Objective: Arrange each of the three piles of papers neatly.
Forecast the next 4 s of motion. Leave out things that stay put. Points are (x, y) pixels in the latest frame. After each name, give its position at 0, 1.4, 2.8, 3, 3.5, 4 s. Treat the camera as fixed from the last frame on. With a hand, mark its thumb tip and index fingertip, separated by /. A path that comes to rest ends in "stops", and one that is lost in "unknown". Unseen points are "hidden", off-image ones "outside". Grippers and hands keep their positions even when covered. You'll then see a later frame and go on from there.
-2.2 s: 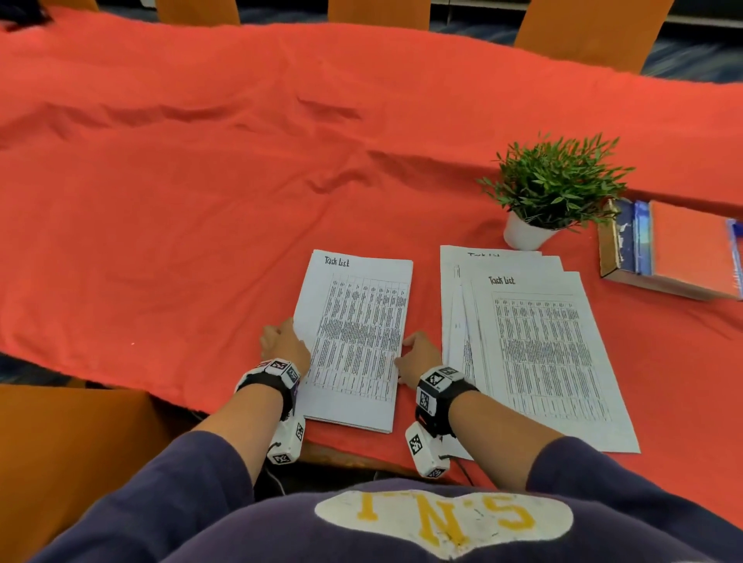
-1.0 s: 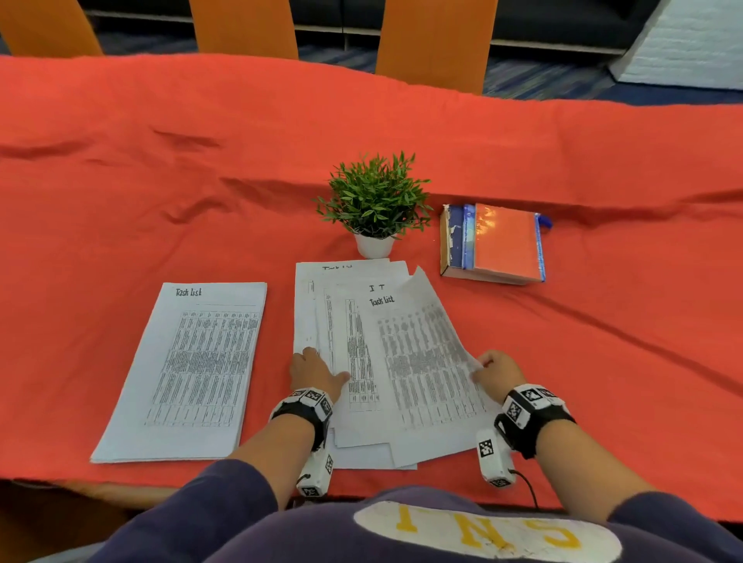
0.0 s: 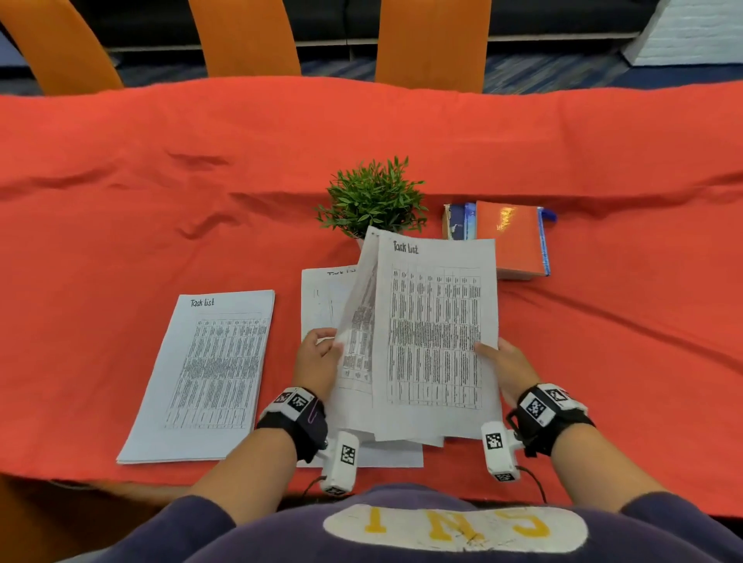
pile of assorted printed papers: (418, 339) (489, 353) (502, 342) (494, 345) (494, 353) (492, 352)
left hand: (338, 343)/(338, 335) (360, 377)/(350, 362) (321, 359)/(330, 335) (315, 364)/(334, 335) (317, 371)/(326, 337) (326, 366)/(333, 361)
right hand: (474, 346)/(469, 338) (523, 369)/(525, 359) (531, 358)/(536, 346) (526, 363)/(528, 350) (526, 369)/(528, 357) (523, 369)/(523, 352)

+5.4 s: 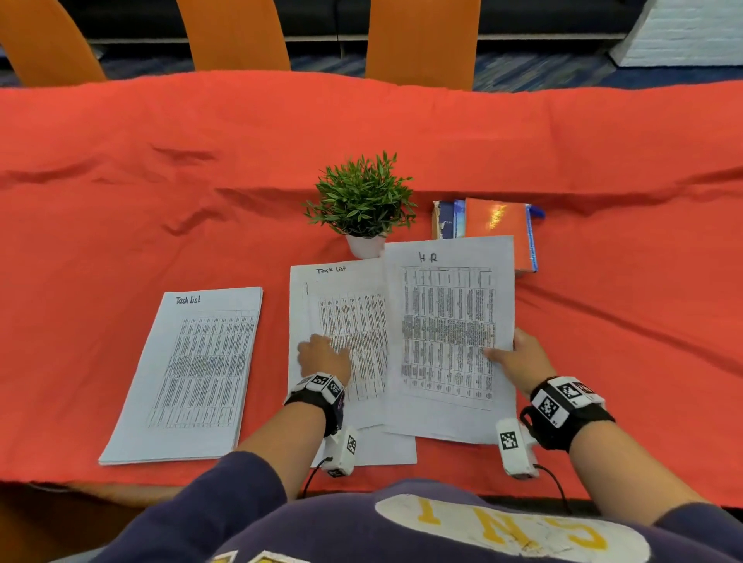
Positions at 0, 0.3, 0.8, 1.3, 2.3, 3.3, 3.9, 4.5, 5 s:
pile of assorted printed papers: (449, 338) (480, 341) (475, 339) (476, 337) (511, 326) (433, 319) (438, 329) (462, 330) (473, 329)
left hand: (348, 348)/(326, 343) (336, 365)/(318, 352) (320, 351)/(326, 329) (320, 358)/(333, 317) (333, 339)/(327, 316) (368, 316)/(369, 304) (352, 350)/(337, 331) (325, 355)/(327, 357) (306, 353)/(288, 347)
right hand: (485, 352)/(483, 333) (512, 357)/(511, 337) (506, 354)/(505, 335) (508, 353)/(508, 333) (539, 347)/(541, 328) (500, 331)/(489, 313) (472, 338)/(471, 319) (491, 341)/(494, 324) (503, 341)/(508, 325)

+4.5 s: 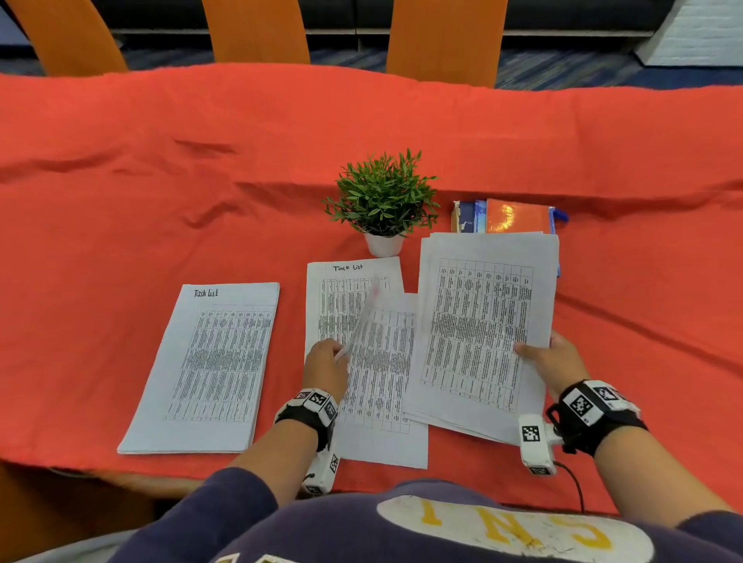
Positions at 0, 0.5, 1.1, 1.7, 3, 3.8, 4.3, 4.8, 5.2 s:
pile of assorted printed papers: (483, 334) (494, 333) (502, 336) (525, 331) (447, 347) (457, 302) (419, 248) (459, 287) (436, 340)
left hand: (343, 354)/(345, 356) (323, 350)/(305, 344) (316, 340)/(311, 309) (319, 342)/(343, 328) (393, 348)/(391, 330) (407, 286)/(401, 269) (362, 245)/(363, 229) (352, 288)/(347, 266) (361, 331)/(355, 317)
right hand: (514, 347)/(517, 329) (526, 346)/(531, 330) (533, 349)/(538, 331) (554, 349)/(562, 333) (502, 319)/(484, 326) (484, 302)/(491, 281) (507, 323)/(501, 314) (536, 307)/(533, 291) (501, 353)/(509, 334)

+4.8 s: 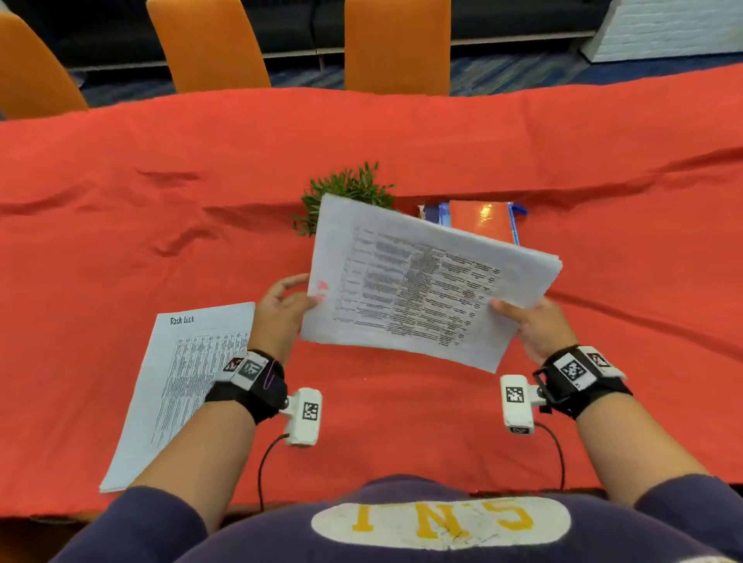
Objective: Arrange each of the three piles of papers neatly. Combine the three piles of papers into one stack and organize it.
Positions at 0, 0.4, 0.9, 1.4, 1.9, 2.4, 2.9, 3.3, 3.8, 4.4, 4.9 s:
neat stack of Task List papers: (183, 385) (183, 385) (183, 385) (183, 385) (183, 385) (183, 385) (183, 385) (183, 385) (212, 379) (421, 294) (450, 303)
pile of assorted printed papers: (420, 287) (407, 341) (408, 332) (402, 298) (377, 322) (295, 303) (186, 380) (195, 390) (220, 373) (424, 293) (448, 302)
left hand: (319, 299)/(312, 278) (334, 340)/(327, 327) (341, 321)/(337, 306) (328, 280)/(318, 268) (326, 320)/(321, 304) (242, 329)/(242, 321) (137, 390)/(133, 383) (144, 399)/(135, 394) (168, 378)/(172, 373) (361, 313)/(365, 297) (397, 305)/(391, 286)
right hand: (492, 298)/(492, 283) (471, 346)/(476, 327) (484, 312)/(521, 274) (443, 282)/(440, 273) (409, 336)/(408, 322) (344, 315)/(344, 308) (231, 386)/(235, 380) (232, 387)/(241, 389) (255, 374)/(268, 369) (457, 324)/(456, 298) (473, 315)/(479, 295)

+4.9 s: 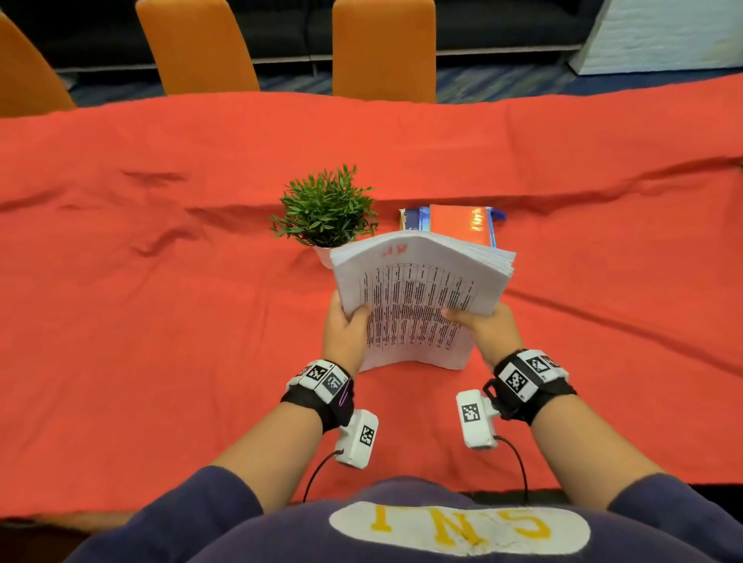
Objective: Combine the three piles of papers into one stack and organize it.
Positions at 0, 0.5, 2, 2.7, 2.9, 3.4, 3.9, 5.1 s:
neat stack of Task List papers: (419, 302) (410, 275) (420, 360) (422, 351) (423, 357) (416, 319) (435, 292) (416, 307)
pile of assorted printed papers: (419, 302) (409, 275) (420, 358) (422, 350) (423, 357) (415, 318) (435, 291) (416, 307)
left hand: (368, 304)/(363, 285) (356, 280)/(350, 261) (350, 357)/(343, 341) (354, 353)/(347, 334) (358, 355)/(349, 339) (388, 296)/(393, 285) (368, 279)/(372, 265) (351, 304)/(356, 305)
right hand: (443, 315)/(449, 295) (460, 331)/(464, 326) (477, 374)/(480, 342) (486, 368)/(487, 336) (482, 370)/(484, 339) (431, 301)/(433, 237) (470, 279)/(469, 266) (448, 314)/(450, 302)

